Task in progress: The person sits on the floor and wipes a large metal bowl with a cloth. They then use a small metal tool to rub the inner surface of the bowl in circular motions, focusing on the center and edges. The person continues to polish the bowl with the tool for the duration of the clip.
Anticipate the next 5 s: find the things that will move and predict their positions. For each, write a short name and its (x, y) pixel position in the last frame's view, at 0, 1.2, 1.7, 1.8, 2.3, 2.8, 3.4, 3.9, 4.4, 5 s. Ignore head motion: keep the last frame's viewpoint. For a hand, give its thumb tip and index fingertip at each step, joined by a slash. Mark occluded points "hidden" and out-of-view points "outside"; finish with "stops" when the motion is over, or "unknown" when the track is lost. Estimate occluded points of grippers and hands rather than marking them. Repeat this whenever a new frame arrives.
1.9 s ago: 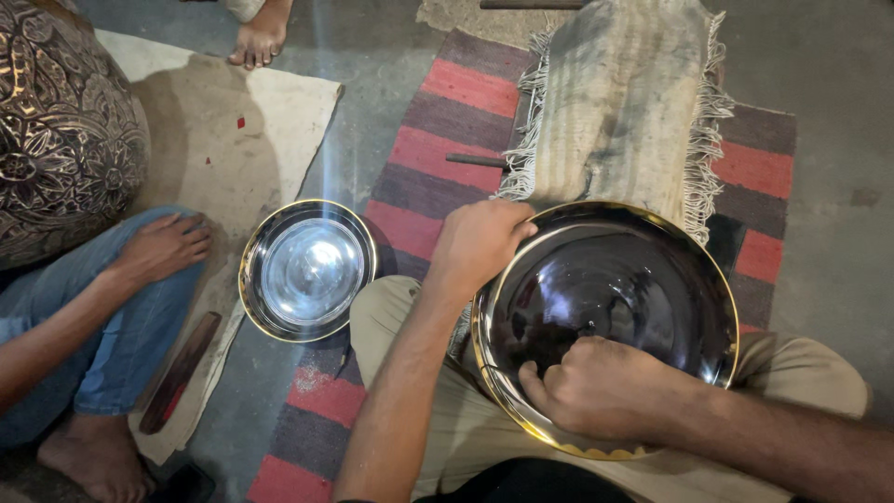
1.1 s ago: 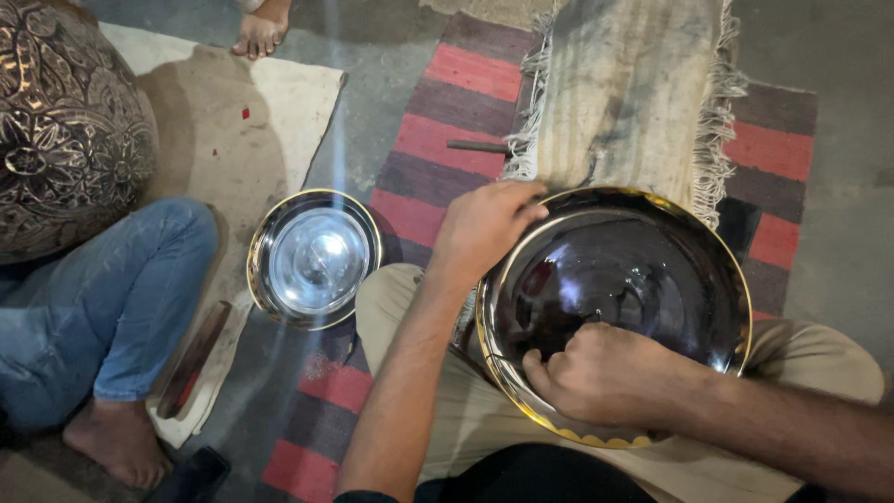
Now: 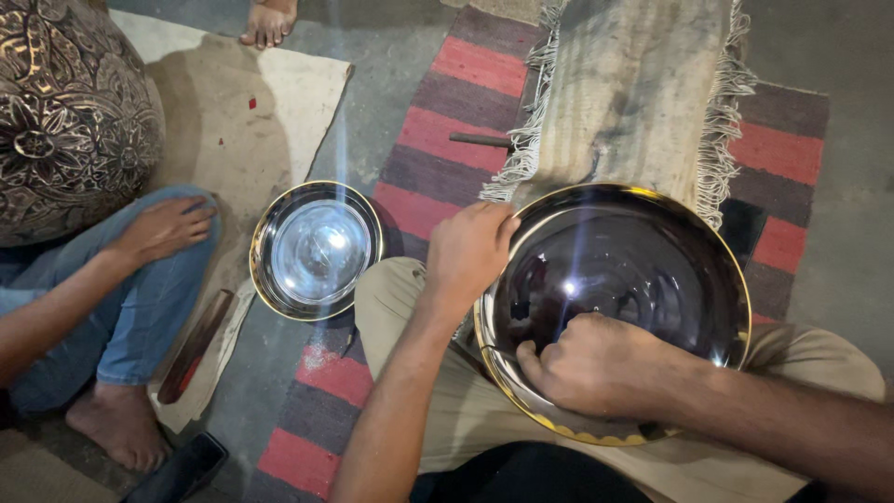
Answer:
metal divider compass tool: (535, 355) (535, 358) (533, 356) (532, 352) (566, 308) (591, 294) (591, 300) (599, 310) (698, 400) (660, 393)
left hand: (516, 217)/(510, 210) (550, 191)/(546, 193) (486, 213)/(485, 192) (441, 232)/(440, 213) (218, 158)/(268, 167) (218, 161)/(265, 169) (215, 163)/(262, 170) (218, 164)/(265, 171) (230, 176)/(267, 182) (577, 359)/(585, 348)
right hand: (561, 381)/(533, 347) (560, 381)/(532, 347) (560, 378)/(529, 345) (563, 371)/(527, 340) (580, 335)/(571, 296) (598, 322)/(595, 285) (601, 327)/(600, 292) (617, 334)/(611, 296) (719, 390)/(711, 351) (631, 398)/(671, 344)

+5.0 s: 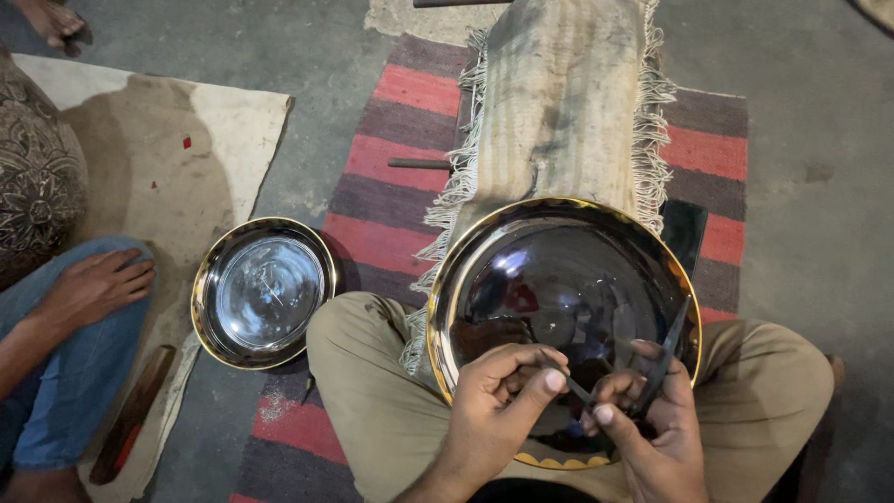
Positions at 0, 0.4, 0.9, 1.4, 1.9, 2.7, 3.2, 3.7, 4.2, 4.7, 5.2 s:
metal divider compass tool: (631, 398) (639, 413) (640, 418) (625, 420) (603, 425) (620, 425) (637, 365) (636, 358) (528, 310) (511, 311) (508, 322)
left hand: (545, 376)/(552, 363) (548, 389)/(551, 380) (579, 492)/(604, 451) (658, 487)/(657, 444) outside/(616, 414) outside/(586, 348) (567, 351)/(538, 298) (569, 345)/(539, 304) (469, 329)/(443, 298) (440, 318)/(434, 289) (443, 316)/(440, 293)
right hand: (604, 408)/(635, 347) (593, 429)/(673, 338) (655, 371)/(631, 366) (605, 426)/(609, 374) (558, 483)/(605, 370) (582, 469)/(639, 363) (635, 402)/(678, 324) (622, 394)/(650, 314) (530, 336)/(539, 317) (524, 335)/(519, 319) (520, 346)/(512, 330)

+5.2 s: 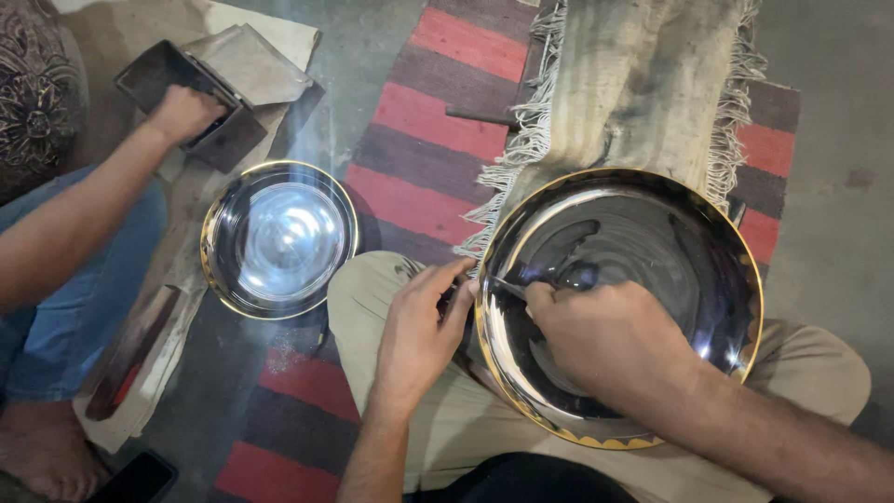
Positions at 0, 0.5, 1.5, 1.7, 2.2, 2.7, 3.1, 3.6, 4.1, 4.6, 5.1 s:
metal divider compass tool: (542, 298) (532, 320) (529, 338) (533, 330) (531, 335) (531, 334) (531, 340) (529, 336) (525, 342) (525, 330) (523, 334)
left hand: (474, 285)/(471, 261) (474, 281)/(471, 264) (484, 244)/(483, 229) (499, 219)/(498, 203) (487, 240)/(483, 231) (497, 231)/(485, 212) (491, 237)/(485, 236) (515, 214)/(501, 192) (479, 253)/(477, 238) (515, 207)/(506, 184) (474, 260)/(469, 249)
right hand: (552, 323)/(545, 306) (552, 342)/(541, 321) (553, 362)/(549, 345) (552, 353)/(554, 341) (549, 357)/(554, 350) (544, 356)/(554, 351) (550, 362)/(554, 353) (547, 364)/(557, 354) (545, 369)/(553, 358) (540, 360)/(550, 351) (537, 358)/(549, 351)

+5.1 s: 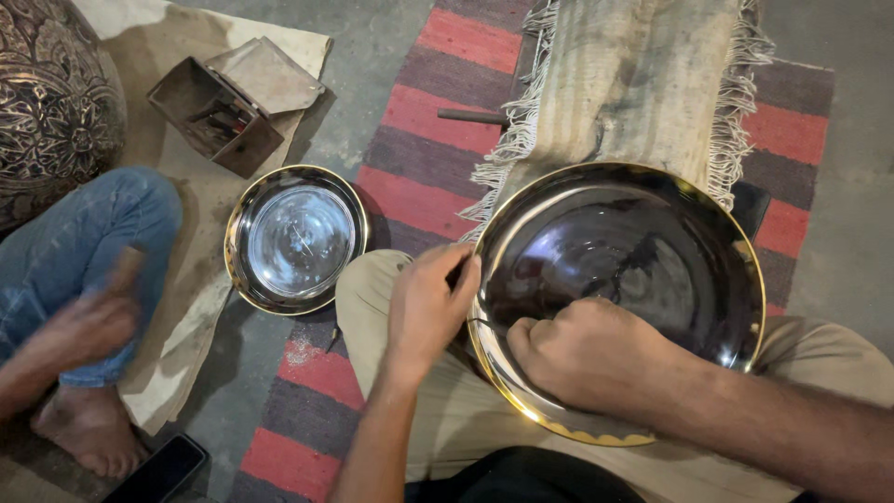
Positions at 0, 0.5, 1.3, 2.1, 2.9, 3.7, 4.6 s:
large dark metal bowl with gold rim: (617, 303) (613, 302) (603, 298) stops
metal divider compass tool: (525, 331) (521, 326) (512, 327) (513, 319) (507, 311) (512, 314) (516, 315)
left hand: (477, 258)/(473, 247) (516, 193)/(510, 175) (473, 237)/(468, 229) (491, 210)/(484, 186) (488, 206)/(490, 190) (454, 281)/(456, 256) (497, 196)/(501, 182)
right hand: (539, 356)/(551, 348) (537, 353)/(542, 337) (529, 356)/(536, 339) (530, 347)/(539, 333) (521, 340)/(527, 321) (524, 343)/(526, 321) (538, 342)/(533, 323)

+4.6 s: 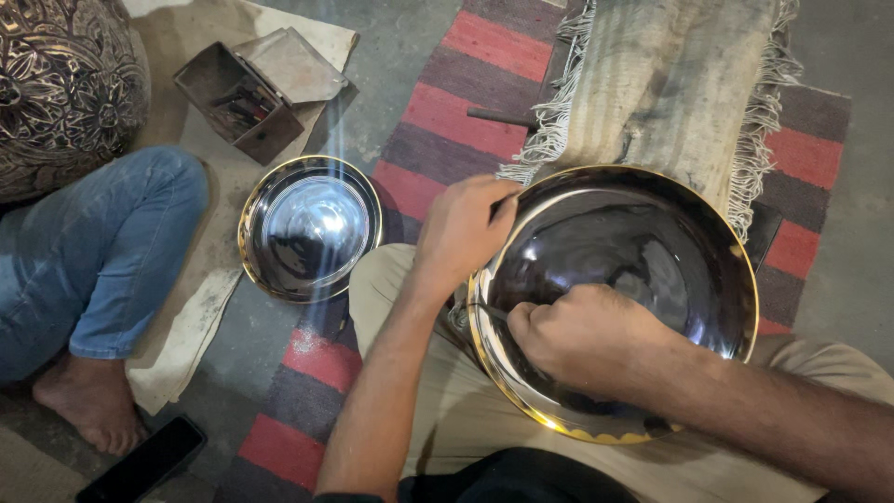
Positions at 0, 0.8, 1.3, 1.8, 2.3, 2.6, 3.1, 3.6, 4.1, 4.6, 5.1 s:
metal divider compass tool: (525, 317) (528, 318) (528, 322) (536, 329) (681, 431) (656, 409) (646, 407) (645, 413) (643, 419) (616, 416) (610, 417)
left hand: (514, 199)/(519, 185) (480, 258)/(478, 250) (516, 197)/(517, 189) (510, 187)/(510, 158) (581, 463)/(595, 309) (660, 487)/(672, 346) (672, 500)/(673, 361) outside/(691, 390) (655, 502)/(667, 439) (633, 489)/(626, 428) (638, 489)/(630, 411)
right hand: (546, 345)/(542, 326) (549, 342)/(547, 328) (546, 345)/(546, 330) (566, 350)/(538, 319) (720, 412)/(729, 357) (650, 431)/(661, 371) (699, 405)/(662, 373) (700, 426)/(669, 370) (601, 453)/(631, 370) (579, 466)/(622, 371) (576, 463)/(620, 370)

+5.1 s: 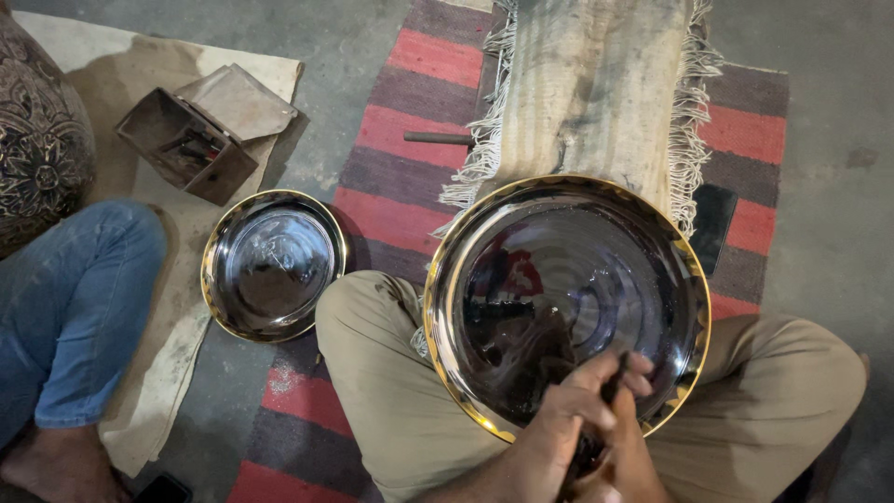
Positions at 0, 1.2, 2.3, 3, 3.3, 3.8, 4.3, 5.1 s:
large dark metal bowl with gold rim: (566, 314) (566, 314) (568, 311) (573, 312) (571, 312) (574, 309) (579, 311) (584, 312)
metal divider compass tool: (599, 415) (619, 337) (515, 275) (508, 299) (512, 288) (508, 335) (509, 328) (515, 338)
left hand: (622, 496)/(606, 415) (571, 331)/(542, 288) (417, 284)/(413, 260) (452, 280)/(450, 262) (448, 279)/(448, 262) (451, 271)/(451, 260) (452, 285)/(452, 274) (463, 283)/(460, 276)
right hand: (571, 467)/(604, 366) (620, 383)/(633, 293) (532, 299)/(522, 276) (526, 323)/(512, 301) (527, 309)/(519, 290) (531, 355)/(515, 333) (531, 349)/(518, 329) (535, 362)/(524, 343)

